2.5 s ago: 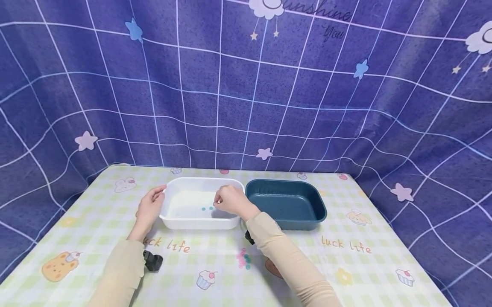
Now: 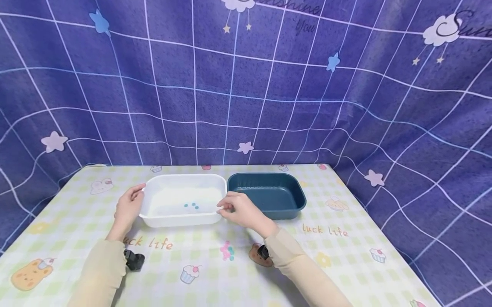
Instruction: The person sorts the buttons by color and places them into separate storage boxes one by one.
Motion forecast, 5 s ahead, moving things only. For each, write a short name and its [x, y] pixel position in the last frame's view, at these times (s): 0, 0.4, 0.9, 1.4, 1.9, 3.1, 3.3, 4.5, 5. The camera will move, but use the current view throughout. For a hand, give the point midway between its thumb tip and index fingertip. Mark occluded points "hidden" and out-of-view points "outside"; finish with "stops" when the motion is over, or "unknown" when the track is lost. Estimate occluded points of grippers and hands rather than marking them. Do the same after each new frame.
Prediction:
small teal button: [232, 252] [232, 252] [232, 252] [232, 252] [232, 252] [232, 252] [231, 252] [232, 231] [224, 215]
right hand: [213, 209] [218, 217] [224, 226] [225, 232] [226, 239] [227, 251] [226, 251] [228, 232] [219, 217]

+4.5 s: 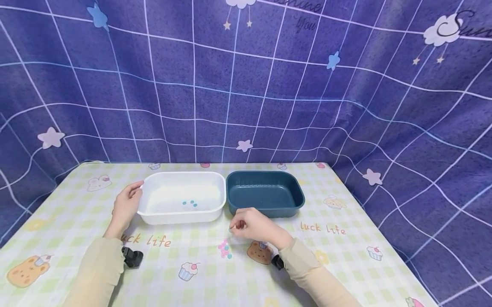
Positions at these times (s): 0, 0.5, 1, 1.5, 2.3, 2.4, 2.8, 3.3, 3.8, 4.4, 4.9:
small teal button: [231, 229] [223, 214] [217, 202] [210, 197] [203, 195] [203, 195] [201, 194] [200, 193] [200, 194] [200, 201] [200, 201]
right hand: [227, 230] [218, 215] [213, 203] [206, 198] [199, 195] stops

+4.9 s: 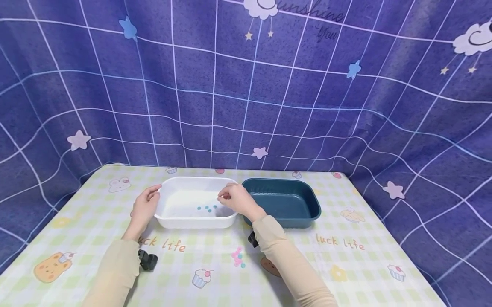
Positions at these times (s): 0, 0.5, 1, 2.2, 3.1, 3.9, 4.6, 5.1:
right hand: [213, 198] [220, 198] [224, 205] [235, 229] [237, 245] [238, 252] stops

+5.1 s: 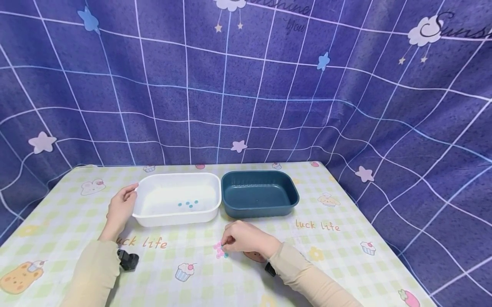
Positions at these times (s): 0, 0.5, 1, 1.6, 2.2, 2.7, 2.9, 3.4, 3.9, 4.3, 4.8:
small teal button: [223, 248] [224, 248] [223, 245] [221, 231] [206, 236] stops
right hand: [218, 247] [219, 247] [219, 245] [217, 231] [213, 215] [205, 226] [201, 230] [196, 234] [199, 236] stops

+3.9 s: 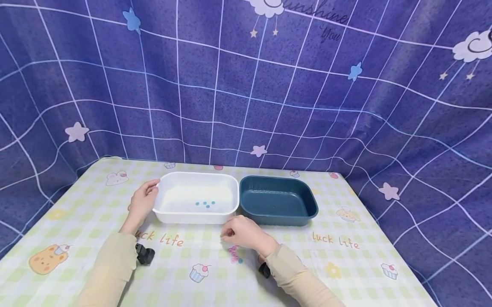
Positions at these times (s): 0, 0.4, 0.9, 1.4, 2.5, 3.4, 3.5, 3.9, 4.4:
small teal button: [223, 238] [223, 239] [224, 239] [225, 233] [225, 214] [223, 202] [223, 202] [222, 200] [219, 198]
right hand: [217, 237] [219, 240] [219, 240] [221, 233] [221, 214] [219, 203] [219, 202] [217, 200] [215, 199]

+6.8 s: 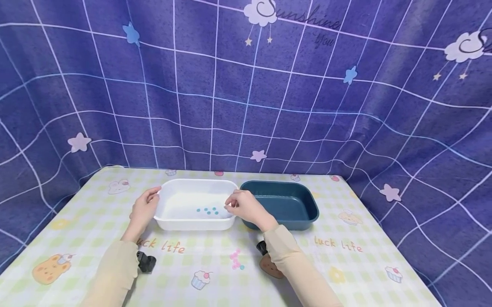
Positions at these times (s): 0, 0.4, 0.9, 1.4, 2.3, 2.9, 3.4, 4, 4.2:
right hand: [220, 206] [225, 212] [226, 220] [230, 226] [238, 243] [238, 253] [238, 258] [238, 265] [238, 265]

